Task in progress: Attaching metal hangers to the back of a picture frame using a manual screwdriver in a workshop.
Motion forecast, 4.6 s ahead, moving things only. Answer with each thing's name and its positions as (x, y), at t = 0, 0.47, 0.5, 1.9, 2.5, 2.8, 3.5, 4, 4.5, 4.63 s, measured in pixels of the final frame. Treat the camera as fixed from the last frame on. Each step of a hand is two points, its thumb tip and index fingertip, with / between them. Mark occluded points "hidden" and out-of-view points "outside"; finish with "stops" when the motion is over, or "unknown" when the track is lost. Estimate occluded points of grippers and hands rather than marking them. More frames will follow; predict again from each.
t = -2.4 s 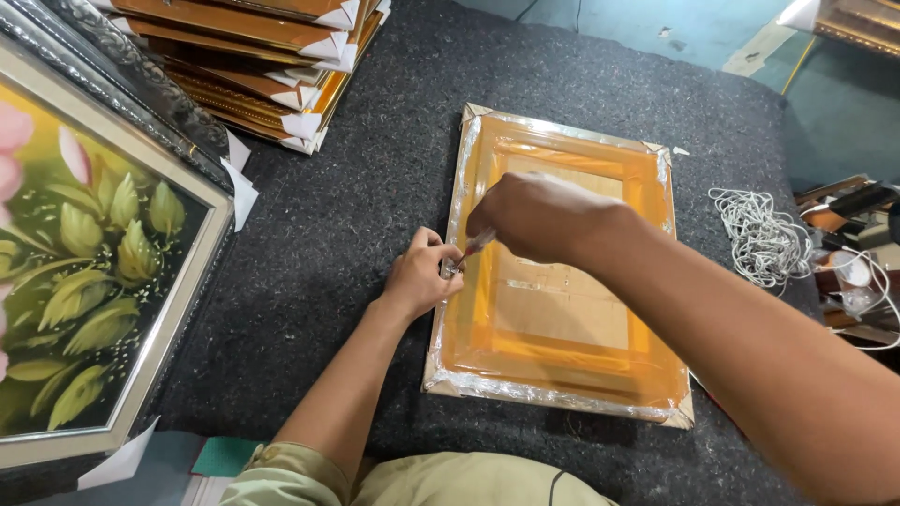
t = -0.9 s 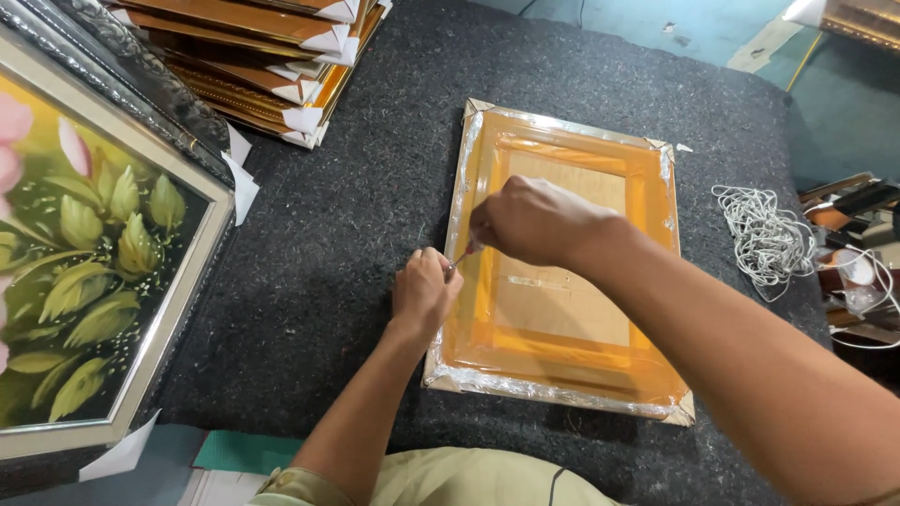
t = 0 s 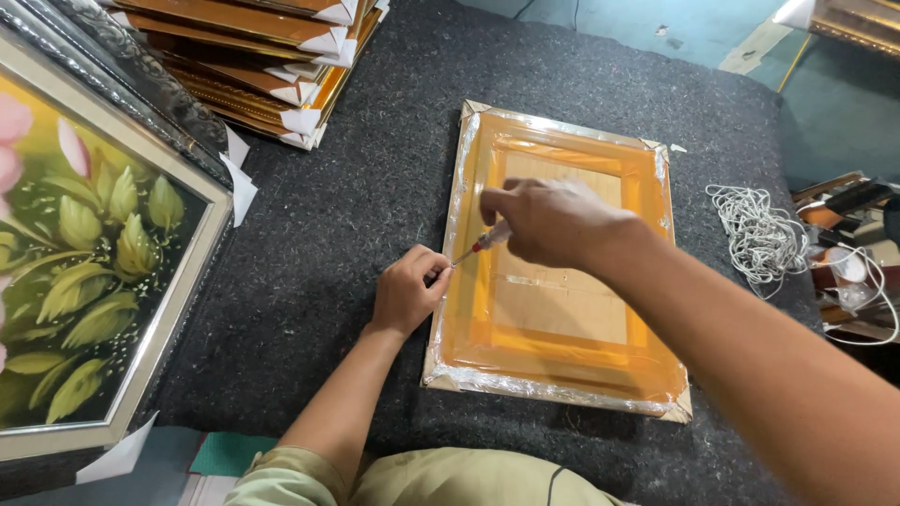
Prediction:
red-collared screwdriver: (484, 242) (469, 243) (466, 243) (478, 241) (469, 246) (475, 242) (478, 242) (463, 246) (460, 252) (465, 247)
right hand: (519, 239)/(496, 227) (463, 216)/(482, 232) (465, 217)/(483, 232) (481, 222)/(486, 228) (466, 235)/(474, 248) (488, 233)/(472, 230) (508, 242)/(477, 216) (459, 223)/(467, 236) (473, 248)/(467, 257) (467, 238)/(471, 247)

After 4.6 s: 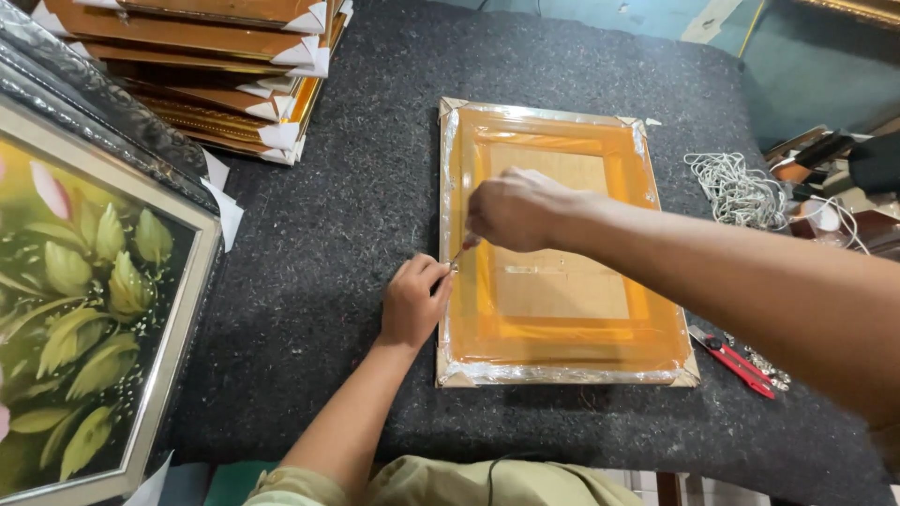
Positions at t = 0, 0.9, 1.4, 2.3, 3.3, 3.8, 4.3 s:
red-collared screwdriver: (470, 242) (492, 242) (465, 250) (469, 250) (464, 249) (453, 245) (451, 252)
left hand: (450, 276)/(449, 275) (453, 296)/(455, 272) (452, 295)/(454, 269) (450, 302)/(448, 269) stops
right hand: (471, 233)/(475, 241) (499, 224)/(517, 240) (470, 247)/(464, 255) (475, 235)/(473, 240) (485, 272)/(465, 230) (451, 241)/(459, 228) (467, 271)/(476, 267)

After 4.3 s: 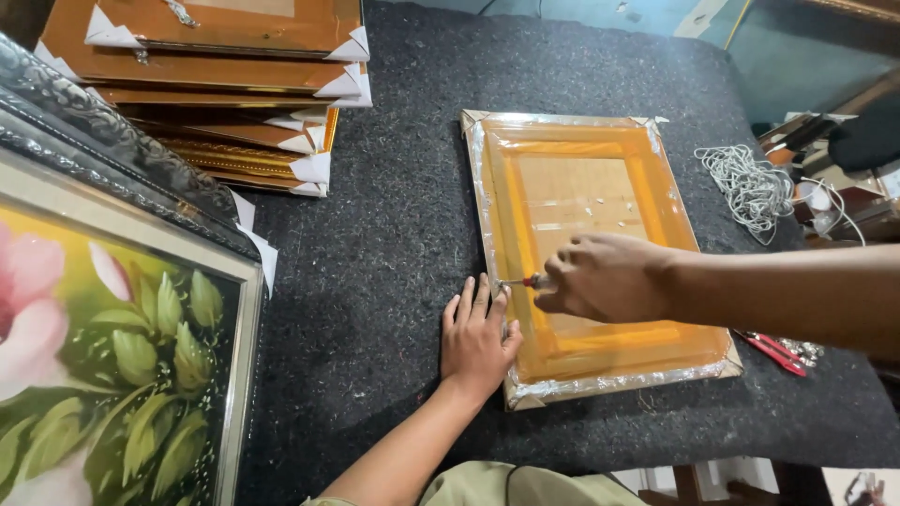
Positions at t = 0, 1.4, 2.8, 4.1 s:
right hand: (555, 300)/(560, 294) (533, 261)/(538, 270) (547, 285)/(528, 292) (548, 267)/(549, 240)

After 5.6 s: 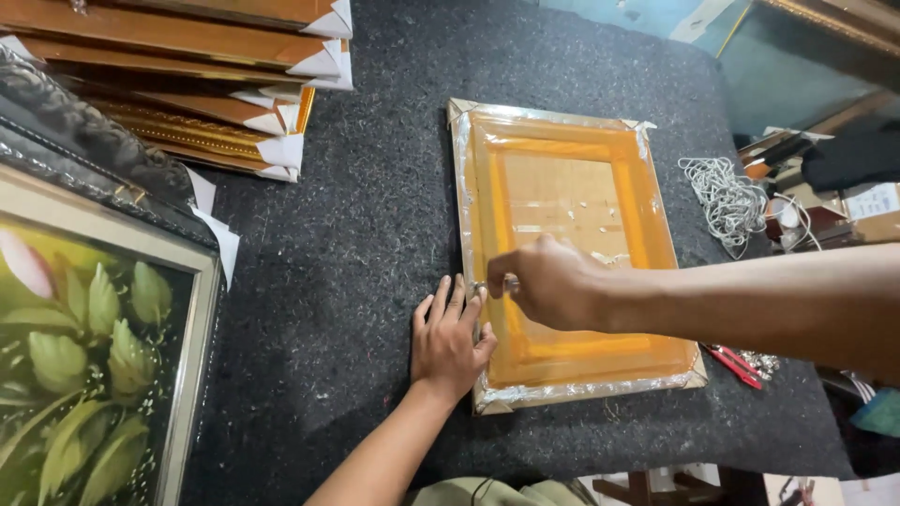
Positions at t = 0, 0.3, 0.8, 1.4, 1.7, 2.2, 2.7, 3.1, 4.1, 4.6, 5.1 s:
red-collared screwdriver: (506, 282) (507, 279) (486, 291) (532, 315) (550, 310) (540, 281) (529, 270) (533, 268) (523, 276) stops
right hand: (512, 296)/(499, 300) (509, 282)/(514, 254) (513, 297)/(505, 303) (550, 319)/(540, 333) (526, 321)/(524, 318) (520, 280)/(515, 281) (509, 266)/(500, 281) (517, 265)/(510, 281) (503, 271)/(496, 285) (509, 278)/(495, 287) (498, 291)/(504, 286)

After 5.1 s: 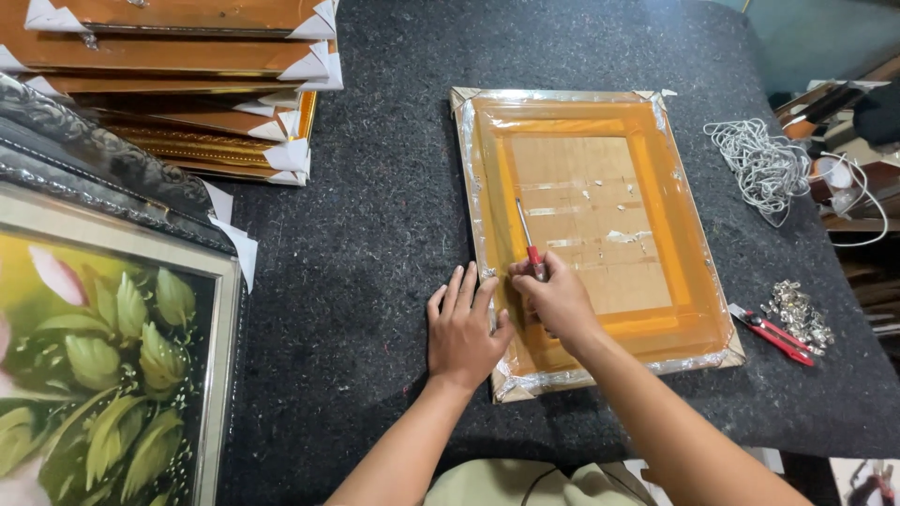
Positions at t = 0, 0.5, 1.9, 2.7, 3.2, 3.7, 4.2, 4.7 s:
red-collared screwdriver: (534, 259) (540, 266) (536, 275) (523, 262) (518, 253) (509, 263) stops
right hand: (507, 277)/(514, 271) (523, 286)/(523, 278) (572, 279)/(544, 287) (548, 266)/(532, 272) (519, 240)/(524, 223) (536, 263)/(512, 280) (538, 273)/(527, 246) (544, 263)/(521, 279)

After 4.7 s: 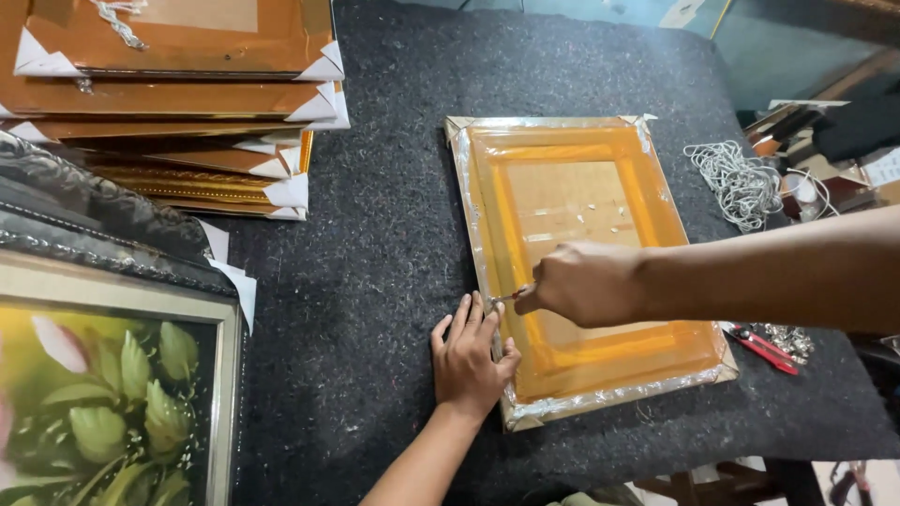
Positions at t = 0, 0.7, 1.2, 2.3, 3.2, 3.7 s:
red-collared screwdriver: (522, 292) (529, 288) (533, 289) (647, 345) (702, 339) (613, 302)
small metal hanger: (495, 304) (497, 306) (496, 305) hidden (514, 307) (508, 308)
left hand: (506, 345)/(500, 308) (507, 344)/(502, 311) (505, 342)/(503, 309) (510, 303)/(501, 311) (515, 313)/(515, 302) (508, 318)/(508, 299)
right hand: (552, 294)/(528, 309) (564, 300)/(535, 280) (540, 287)/(528, 289) (673, 371)/(645, 354) (721, 361)/(683, 354) (603, 293)/(604, 316)

